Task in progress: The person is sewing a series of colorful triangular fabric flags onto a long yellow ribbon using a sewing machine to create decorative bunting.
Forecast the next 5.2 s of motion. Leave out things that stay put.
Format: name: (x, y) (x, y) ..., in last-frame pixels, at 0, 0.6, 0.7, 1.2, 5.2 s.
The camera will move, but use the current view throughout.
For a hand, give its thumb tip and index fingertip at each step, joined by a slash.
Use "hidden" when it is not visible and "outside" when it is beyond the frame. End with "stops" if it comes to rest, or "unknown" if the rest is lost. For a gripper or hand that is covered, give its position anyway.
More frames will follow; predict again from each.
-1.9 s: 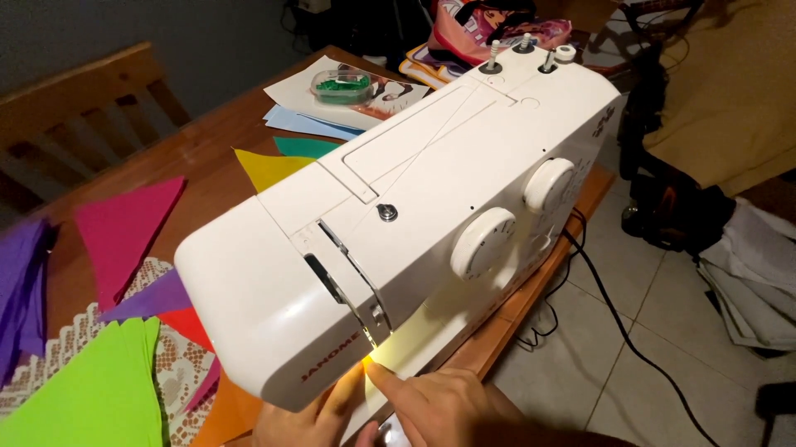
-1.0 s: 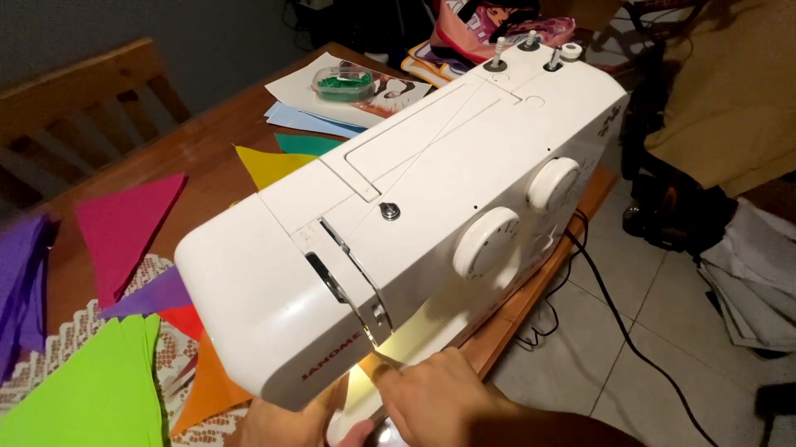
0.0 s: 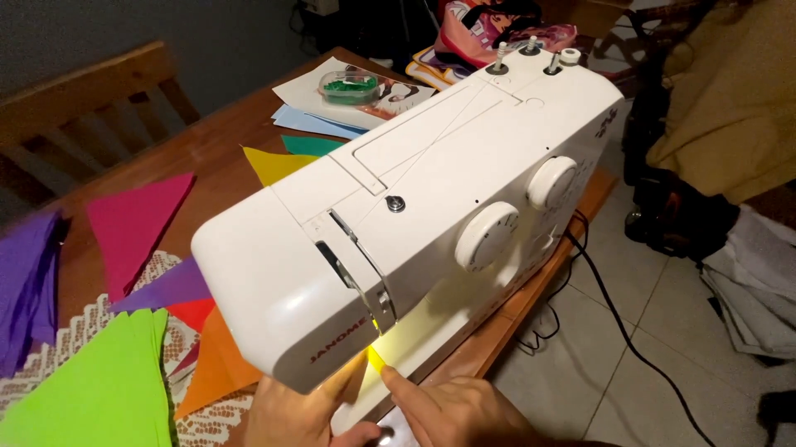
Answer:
yellow ribbon with sewn flags: (374, 358) (370, 355) (369, 355) (371, 355) (313, 187)
left hand: (372, 430)/(362, 340) (372, 428)/(348, 339) (367, 430)/(344, 358) (370, 434)/(365, 333) (179, 219)/(189, 208)
right hand: (403, 405)/(388, 366) (415, 393)/(384, 358) (412, 389)/(382, 355) (407, 398)/(390, 370) unknown

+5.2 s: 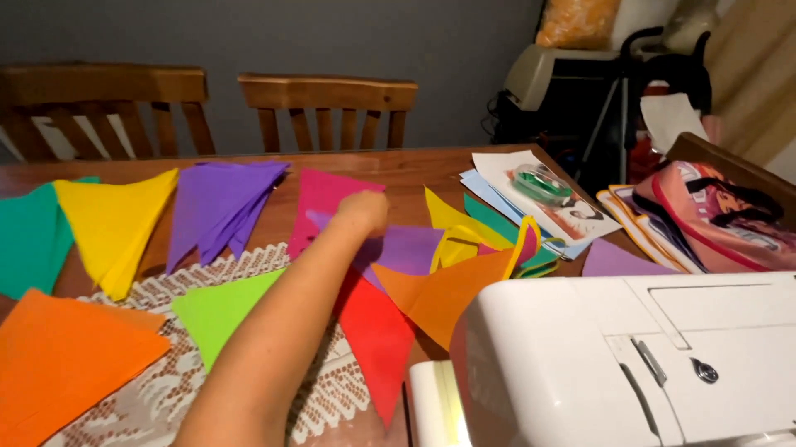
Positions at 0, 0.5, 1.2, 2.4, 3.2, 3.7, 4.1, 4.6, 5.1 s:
yellow ribbon with sewn flags: (463, 248) (460, 224) outside outside outside outside outside outside outside
lime green triangular fabric flag: (218, 313) (218, 313) (218, 313) (257, 323) (235, 330) (119, 338) outside outside outside
left hand: (373, 223)/(379, 217) (423, 182)/(428, 116) outside (293, 371)/(259, 341) (223, 353)/(228, 314) (112, 383)/(78, 376) unknown

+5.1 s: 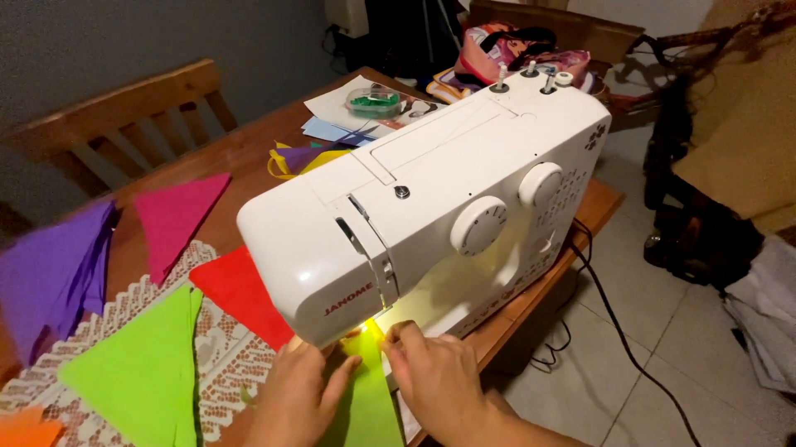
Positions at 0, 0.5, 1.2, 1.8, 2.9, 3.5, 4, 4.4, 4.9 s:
yellow ribbon with sewn flags: (374, 332) (379, 335) (388, 345) (384, 351) (377, 332) (373, 336) (386, 338) (382, 340) (379, 331)
lime green triangular fabric flag: (364, 397) (373, 396) (374, 396) (376, 392) (374, 379) (366, 371) (385, 379) stops
left hand: (357, 363)/(349, 339) (367, 372)/(371, 348) (361, 366)/(365, 337) (381, 396)/(365, 339) (389, 405)/(365, 337) (377, 403)/(356, 320) (375, 375)/(375, 343) (374, 373)/(379, 352) (388, 381)/(382, 344)
right hand: (386, 349)/(397, 342) (393, 349)/(394, 343) (399, 359)/(397, 343) (401, 378)/(391, 341) (407, 373)/(383, 336) (395, 379)/(378, 338) (407, 369)/(398, 333) (410, 377)/(395, 342) (383, 417)/(390, 340)

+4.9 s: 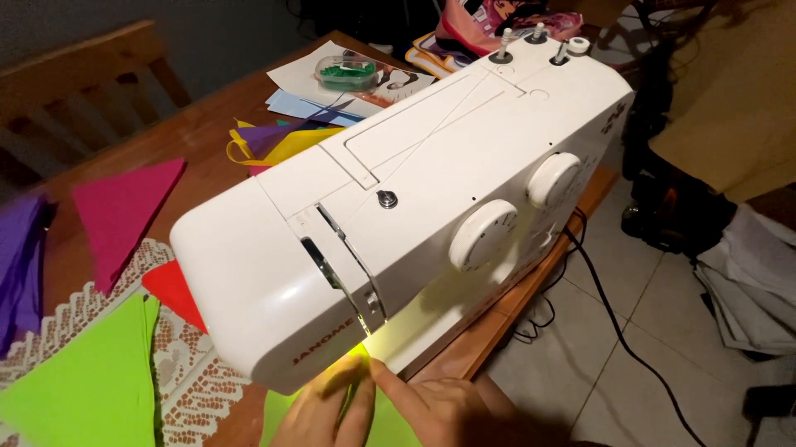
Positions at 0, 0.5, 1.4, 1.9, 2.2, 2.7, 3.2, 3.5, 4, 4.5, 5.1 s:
lime green triangular fabric flag: (379, 422) (379, 417) (368, 401) (265, 412) (258, 412) (251, 410) (246, 401) (243, 402) (244, 401) (235, 392) (234, 383)
left hand: (377, 409)/(368, 367) (368, 389)/(365, 366) (379, 425)/(355, 360) (379, 426)/(358, 362) (384, 425)/(363, 352) (369, 409)/(354, 351) (369, 407)/(351, 358) (371, 410)/(357, 356) (372, 411)/(357, 352) (361, 394)/(345, 338) (366, 406)/(358, 354)
right hand: outside/(377, 361) (371, 407)/(371, 356) (387, 385)/(374, 341) (386, 408)/(371, 355) (383, 410)/(369, 353) (389, 416)/(369, 366) (402, 383)/(377, 343) (398, 386)/(373, 350) (387, 393)/(369, 349) (379, 396)/(368, 347) (401, 381)/(373, 347)

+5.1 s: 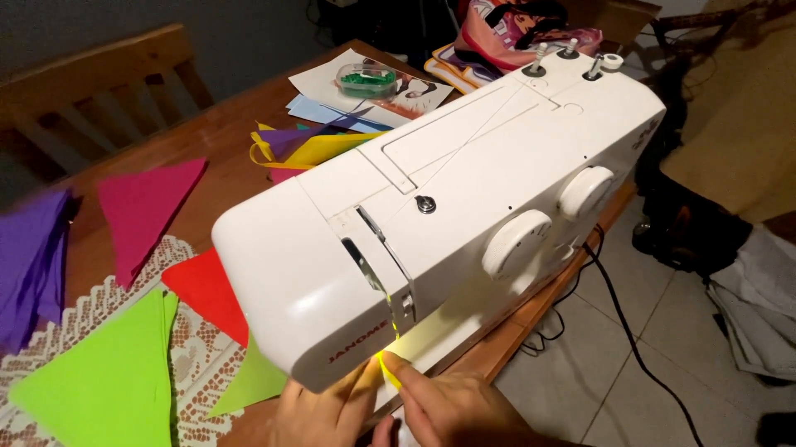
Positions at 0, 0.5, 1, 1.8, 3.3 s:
lime green triangular fabric flag: (255, 382) (253, 381) (245, 372) (240, 351) (234, 372)
left hand: (384, 411)/(377, 359) (383, 414)/(377, 362) (385, 402)/(361, 344) (381, 411)/(352, 362) (389, 433)/(380, 341)
right hand: (419, 388)/(393, 352) (409, 397)/(392, 356) (403, 405)/(406, 388) (428, 393)/(396, 361) (410, 396)/(389, 352)

